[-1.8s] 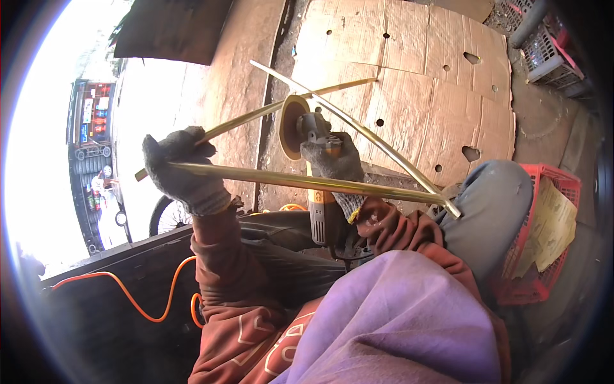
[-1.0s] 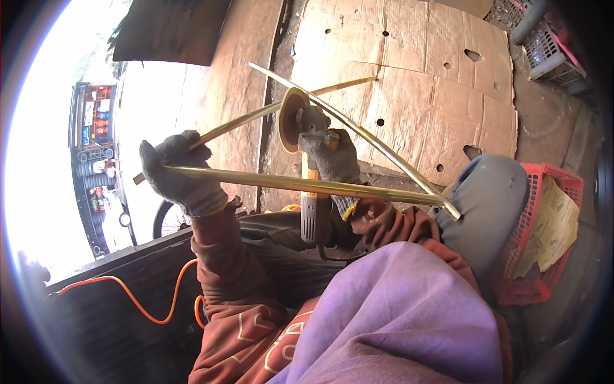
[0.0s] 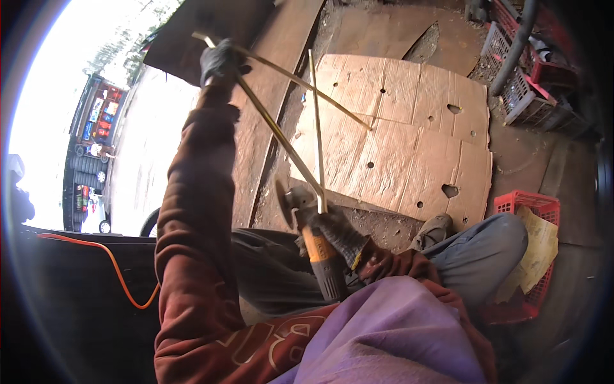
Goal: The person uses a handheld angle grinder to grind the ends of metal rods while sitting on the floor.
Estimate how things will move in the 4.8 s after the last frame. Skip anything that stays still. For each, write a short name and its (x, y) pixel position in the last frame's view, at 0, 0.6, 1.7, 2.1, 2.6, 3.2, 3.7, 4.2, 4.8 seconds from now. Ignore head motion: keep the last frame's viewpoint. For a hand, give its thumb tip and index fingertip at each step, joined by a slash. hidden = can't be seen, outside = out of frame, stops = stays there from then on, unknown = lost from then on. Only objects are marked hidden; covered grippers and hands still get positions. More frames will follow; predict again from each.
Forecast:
orange and grey angle grinder: (315, 238) (383, 205) (404, 194) (425, 193) (463, 201) (475, 204) (475, 210) (507, 222) (448, 221)
gold metal rod frame: (313, 90) (297, 13) (298, 176) (264, 131) (286, 194) (281, 195) (278, 184) (313, 127) (326, 129)
left hand: (238, 40)/(239, 50) (292, 66)/(313, 55) (268, 36)/(289, 37) (314, 53)/(321, 58) (394, 88)/(386, 89) (317, 132)/(294, 171) (263, 193)/(253, 195) (223, 119)/(223, 130) (217, 37)/(231, 52)
right hand: (308, 216)/(308, 218) (408, 184)/(387, 174) (393, 169)/(403, 150) (427, 155)/(434, 134) (481, 164)/(464, 153) (496, 172)/(490, 147) (506, 166)/(491, 151) (539, 178)/(509, 164) (451, 182)/(447, 151)

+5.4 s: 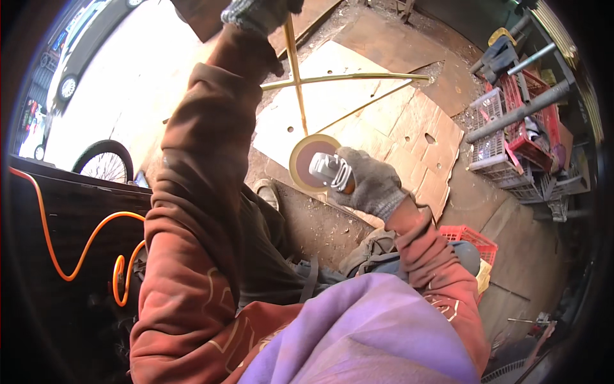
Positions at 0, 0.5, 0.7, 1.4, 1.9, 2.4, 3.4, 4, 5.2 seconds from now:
orange and grey angle grinder: (334, 173) (317, 127) (306, 147) (305, 133) (308, 132) (312, 135) (316, 142) (316, 155) (320, 144)
gold metal rod frame: (296, 82) (270, 68) (260, 75) (275, 72) (278, 74) (276, 77) (271, 88) (277, 79) (272, 87)
right hand: (335, 191)/(342, 155) (310, 145)/(322, 120) (295, 144)/(309, 129) (288, 133)/(304, 113) (291, 133)/(305, 116) (295, 131)/(307, 117) (300, 127)/(308, 119) (303, 137)/(310, 136) (302, 123)/(311, 119)

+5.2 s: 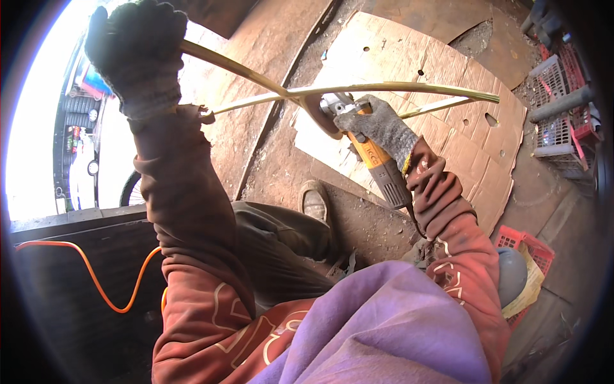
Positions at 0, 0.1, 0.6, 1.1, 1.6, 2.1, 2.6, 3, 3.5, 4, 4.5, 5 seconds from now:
orange and grey angle grinder: (365, 144) (370, 146) (367, 145) (368, 146) (373, 152) (356, 173) (344, 174) (334, 175) (347, 195) (460, 192) (363, 140) (329, 139)
gold metal rod frame: (286, 93) (286, 93) (288, 92) (287, 91) (286, 86) (269, 89) (271, 93) (274, 92) (272, 91) (270, 98) (269, 95) (265, 95)
left hand: (116, 18)/(140, 24) (116, 18)/(140, 22) (116, 16)/(141, 20) (120, 14)/(146, 17) (127, 3)/(154, 8) (121, 32)/(135, 45) (111, 43)/(128, 60) (111, 41)/(122, 60) (115, 32)/(129, 49) (118, 33)/(140, 34) (111, 40)/(119, 61) (109, 40)/(119, 61)
right hand: (339, 123)/(351, 113) (341, 124)/(354, 114) (338, 121)/(350, 113) (340, 122)/(352, 114) (347, 130)/(361, 122) (341, 147)/(352, 144) (327, 147)/(341, 142) (321, 145)/(336, 144) (334, 169)/(348, 168) (474, 160)/(460, 164) (369, 153)/(372, 118) (342, 150)/(337, 121)

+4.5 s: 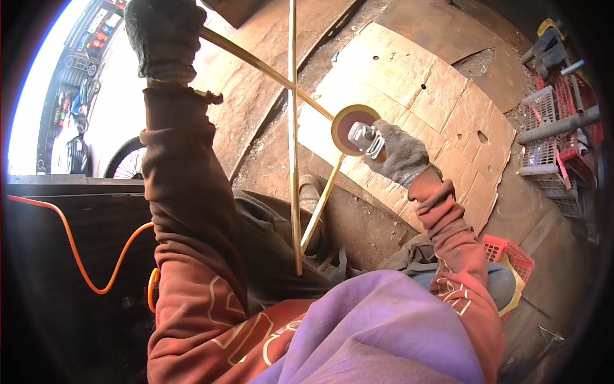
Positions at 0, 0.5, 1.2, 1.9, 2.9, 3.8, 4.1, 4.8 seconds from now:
orange and grey angle grinder: (367, 142) (336, 137) (337, 119) (364, 156) (412, 213) (339, 197) (333, 200) (315, 220)
gold metal rod frame: (293, 86) (288, 86) (288, 87) (300, 87) (392, 107) (375, 113) (356, 113) (340, 122)
left hand: outside/(148, 23) outside/(146, 23) outside/(148, 13) outside/(157, 9) outside (263, 77)/(269, 92) (276, 82)/(275, 97) (208, 101)/(222, 115)
right hand: (371, 155)/(378, 123) (346, 149)/(346, 121) (341, 138)/(348, 99) (344, 132)/(353, 126) (442, 176)/(419, 171) (336, 168)/(337, 156) (330, 173)/(336, 156) (304, 195)/(318, 169)

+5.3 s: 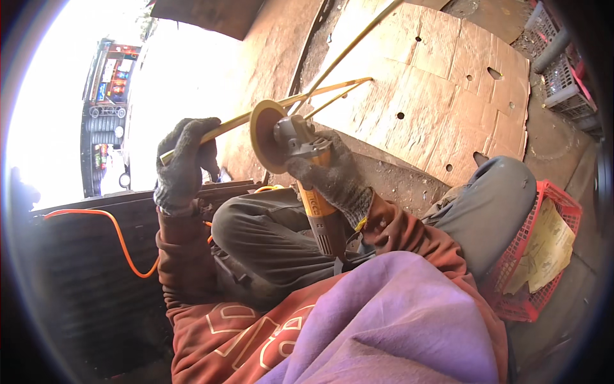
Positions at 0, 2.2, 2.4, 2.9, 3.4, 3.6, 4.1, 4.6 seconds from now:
orange and grey angle grinder: (312, 182) (328, 172) (321, 175) (316, 187) (321, 185) (330, 175) (332, 177) (316, 189)
gold metal rod frame: (305, 96) (314, 93) (315, 95) (308, 92) (316, 96) (323, 97) (326, 99) (317, 97)
left hand: (198, 122)/(213, 125) (203, 123)/(216, 124) (206, 122)/(220, 123) (202, 129)/(211, 118) (202, 127)/(222, 127) (207, 130)/(227, 128) (211, 137)/(229, 134) (203, 130)/(222, 128)
right hand: (294, 161)/(308, 140) (314, 141)/(319, 134) (306, 151)/(314, 136) (300, 161)/(310, 146) (307, 154)/(318, 141) (319, 145)/(326, 139) (327, 143)/(324, 137) (307, 158)/(315, 152)

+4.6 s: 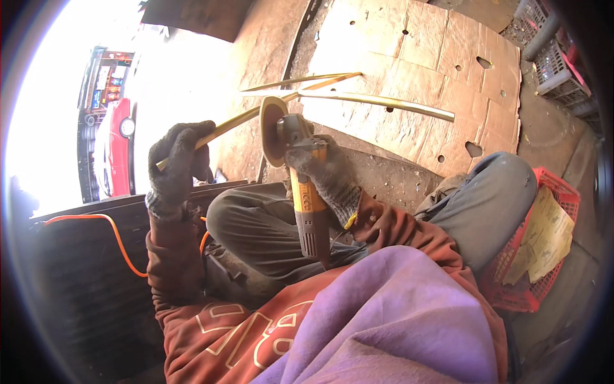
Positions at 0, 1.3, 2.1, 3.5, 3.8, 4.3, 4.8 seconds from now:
orange and grey angle grinder: (304, 184) (312, 173) (311, 168) (299, 175) (305, 172) (317, 161) (324, 155)
gold metal rod frame: (299, 93) (300, 51) (333, 69) (315, 79) (315, 79) (320, 70) (319, 71)
left hand: (191, 131)/(209, 128) (157, 19)/(166, 21) (177, 86)/(187, 117) (189, 101)/(187, 123) (189, 100)/(186, 123) (185, 77)/(187, 97) (175, 89)/(177, 106)
right hand: (293, 153)/(302, 148) (320, 149)/(314, 133) (317, 133)/(312, 128) (302, 139)/(297, 133) (307, 133)/(302, 129) (316, 120)/(309, 115) (316, 121)/(312, 119)

